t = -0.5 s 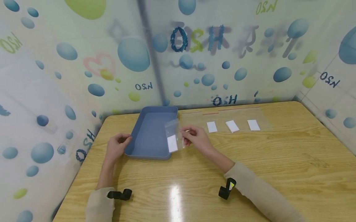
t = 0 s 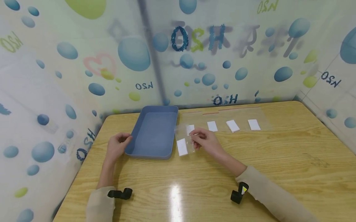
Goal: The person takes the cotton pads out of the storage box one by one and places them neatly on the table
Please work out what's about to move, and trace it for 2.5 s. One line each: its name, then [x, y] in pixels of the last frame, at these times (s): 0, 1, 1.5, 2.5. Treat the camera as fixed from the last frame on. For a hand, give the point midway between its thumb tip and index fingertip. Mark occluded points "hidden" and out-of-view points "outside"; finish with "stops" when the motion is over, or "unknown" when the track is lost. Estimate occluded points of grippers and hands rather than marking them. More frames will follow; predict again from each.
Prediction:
clear plastic bag with white cotton pad: [184, 140] [201, 145] [205, 147] [207, 149]
right hand: [188, 136] [207, 143] [211, 144] [214, 144]

